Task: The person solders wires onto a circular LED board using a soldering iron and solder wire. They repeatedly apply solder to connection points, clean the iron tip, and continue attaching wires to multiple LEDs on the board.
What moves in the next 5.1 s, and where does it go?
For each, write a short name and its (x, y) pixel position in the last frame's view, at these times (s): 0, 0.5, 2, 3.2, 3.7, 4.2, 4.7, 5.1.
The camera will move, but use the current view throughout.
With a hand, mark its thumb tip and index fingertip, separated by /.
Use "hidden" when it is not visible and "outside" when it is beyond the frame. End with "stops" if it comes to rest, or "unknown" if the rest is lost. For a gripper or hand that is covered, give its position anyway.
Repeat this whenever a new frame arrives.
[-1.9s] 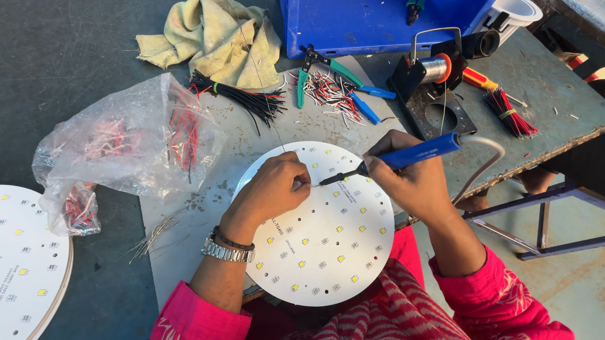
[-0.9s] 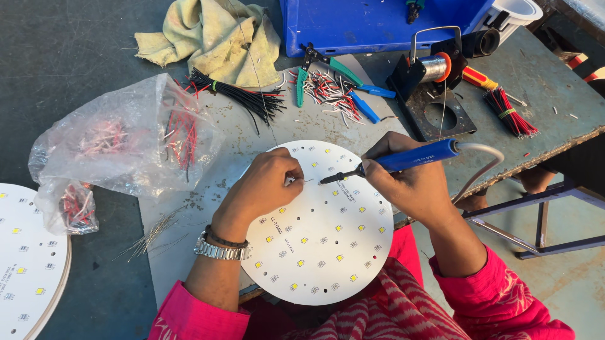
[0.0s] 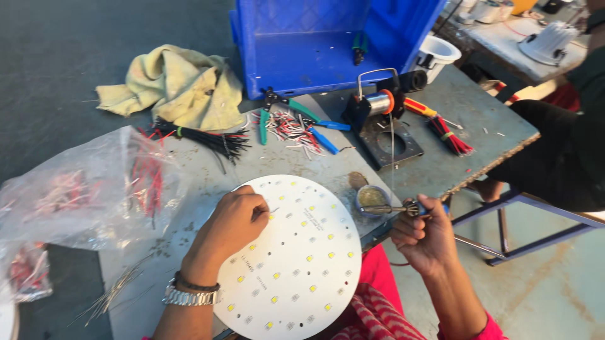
blue soldering iron: (412, 208) (402, 204) (363, 190) (348, 210) (425, 238) (387, 294) (367, 285) (371, 286)
length of solder wire: (236, 178) (237, 178) (238, 175) (239, 175) (236, 175) (218, 170) (197, 172) (216, 191)
left hand: (266, 215)/(265, 212) (268, 214)/(266, 213) (273, 210)/(272, 213) (274, 211)/(272, 213) (268, 212)/(267, 212) (235, 211)/(234, 206) (205, 214)/(204, 206) (227, 222)/(231, 206)
right hand: (424, 196)/(420, 212) (402, 196)/(399, 198) (345, 189)/(350, 187) (327, 212)/(334, 209) (428, 250)/(424, 226) (375, 313)/(378, 300) (359, 307)/(357, 292) (361, 306)/(361, 292)

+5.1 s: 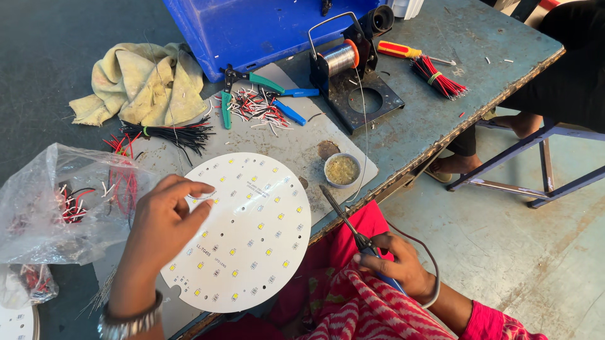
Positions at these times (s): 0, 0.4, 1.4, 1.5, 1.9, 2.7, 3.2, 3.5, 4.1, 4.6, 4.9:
blue soldering iron: (369, 250) (369, 251) (368, 252) (361, 264) (398, 282) (407, 213) (404, 198) (415, 190) (414, 213) (401, 213) (400, 218)
flat metal file: hidden hidden hidden hidden hidden hidden (427, 246) (456, 238) (450, 218) (480, 201) (467, 200)
left hand: (211, 209)/(212, 193) (353, 327)/(340, 315) (408, 271)/(411, 261) (384, 284)/(384, 271) (423, 307)/(424, 303) (439, 232)/(427, 238) (426, 207)/(406, 224) (436, 199)/(420, 215) (434, 220)/(419, 230) (427, 222)/(404, 229) (419, 224)/(411, 233)
right hand: (361, 270)/(356, 258) (363, 274)/(358, 261) (401, 288)/(393, 274) (406, 283)/(398, 272) (362, 193)/(357, 186) (360, 185)/(366, 184) (422, 241)/(426, 245) (465, 256)/(468, 252) (466, 262)/(470, 236) (485, 254)/(486, 224) (480, 255)/(480, 226)

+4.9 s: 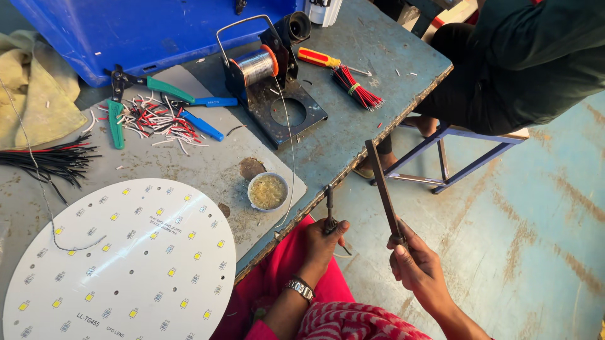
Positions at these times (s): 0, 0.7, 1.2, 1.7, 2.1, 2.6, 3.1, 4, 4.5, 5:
blue soldering iron: (330, 220) (331, 222) (342, 227) (343, 230) (347, 234) (345, 232) (351, 227) (328, 233) stops
flat metal file: (386, 198) (355, 213) (355, 198) (360, 207) (357, 201) (329, 196) (343, 199) (330, 192) (326, 192) (319, 186)
left hand: (347, 224)/(341, 233) (350, 219)/(335, 239) (352, 224)/(350, 236) (350, 230)/(351, 230) (351, 233)/(353, 231) (351, 227)/(351, 229) (341, 229)/(342, 217) (339, 227)/(336, 235) (337, 231)/(333, 236) (337, 225)/(334, 235)
right hand: (398, 248)/(397, 220) (391, 260)/(384, 226) (387, 244)/(374, 206) (393, 249)/(385, 225) (383, 246)/(371, 208) (360, 241)/(352, 211) (372, 247)/(366, 217) (358, 238)/(351, 207) (355, 243)/(351, 216) (354, 246)/(350, 217)

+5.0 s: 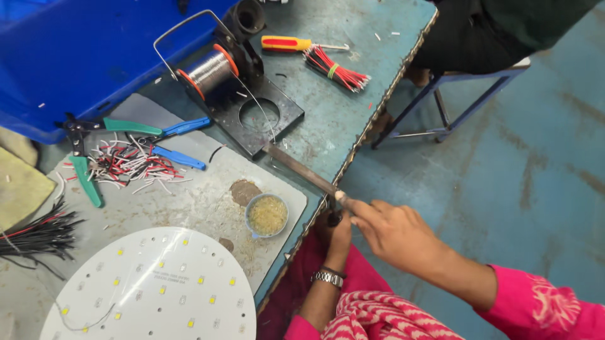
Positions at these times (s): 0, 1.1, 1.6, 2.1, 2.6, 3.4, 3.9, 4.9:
blue soldering iron: (335, 216) (331, 215) (325, 217) (328, 215) (322, 216) (317, 217) (312, 214) (366, 221)
flat metal file: (317, 180) (333, 190) (317, 186) (319, 185) (320, 182) (327, 200) (374, 204) hidden
left hand: (345, 206)/(343, 216) (340, 205)/(337, 213) (338, 209)/(333, 218) (340, 210)/(336, 218) (337, 210)/(335, 216) (331, 207)/(330, 216) (327, 203)/(323, 210) (382, 222)/(380, 221)
right hand: (365, 233)/(356, 204) (363, 227)/(352, 199) (357, 229)/(346, 202) (364, 231)/(351, 204) (358, 229)/(349, 202) (361, 239)/(343, 206) (411, 252)/(406, 226) (296, 168)/(300, 164)

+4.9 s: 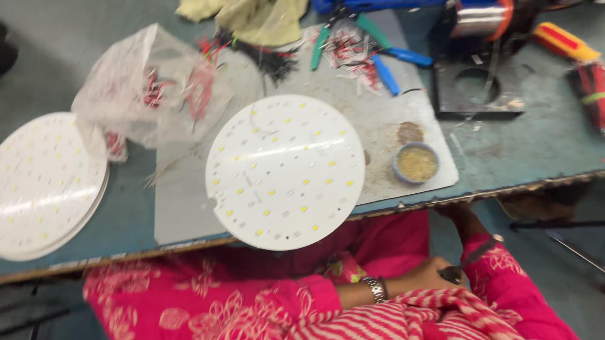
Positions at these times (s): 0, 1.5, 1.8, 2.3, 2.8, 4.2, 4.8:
blue soldering iron: (456, 272) (501, 213) (485, 188) (568, 221) (537, 206) (466, 189) (493, 189)
length of solder wire: (253, 106) (253, 106) (253, 106) (253, 106) (266, 92) hidden (339, 101)
left hand: (473, 287)/(470, 286) (538, 248)/(547, 200) (520, 214)/(532, 183) (347, 322)/(369, 284) (268, 137)/(271, 128) (316, 152)/(315, 147) (354, 143)/(352, 140)
right hand: (430, 176)/(435, 176) (588, 278)/(538, 266) (547, 235)/(492, 227) (602, 241)/(579, 259) (562, 237)/(552, 213) (487, 199)/(484, 178) (513, 206)/(514, 187)

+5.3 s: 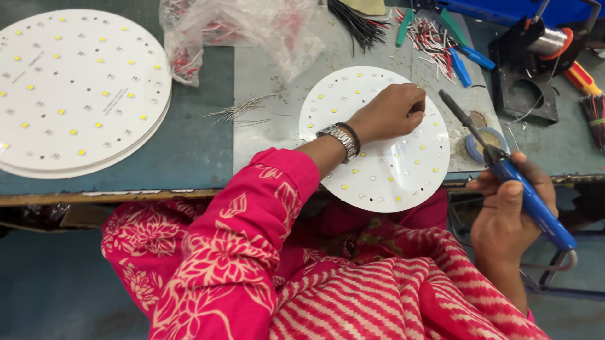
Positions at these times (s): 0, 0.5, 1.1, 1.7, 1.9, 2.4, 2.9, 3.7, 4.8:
blue soldering iron: (506, 170) (530, 186) (518, 165) (512, 153) (510, 153) (514, 152) (507, 156) (506, 153) (528, 148)
length of solder wire: (411, 74) (408, 79) (405, 88) (403, 88) (402, 88) (402, 81) (394, 80) (396, 81) (400, 77)
left hand: (419, 115)/(414, 112) (407, 129)/(405, 125) (397, 151)/(393, 148) (398, 151)/(394, 148) (400, 152)/(396, 149) (397, 143)/(395, 140) (398, 138)/(393, 132) (392, 139)/(391, 136) (391, 125)/(393, 120)
right hand: (517, 187)/(514, 166) (544, 192)/(537, 179) (510, 153)/(506, 155) (502, 142)/(499, 145) (498, 142)/(496, 145) (500, 142)/(499, 144) (486, 146)/(486, 146) (487, 141)/(487, 141) (519, 135)/(517, 136)

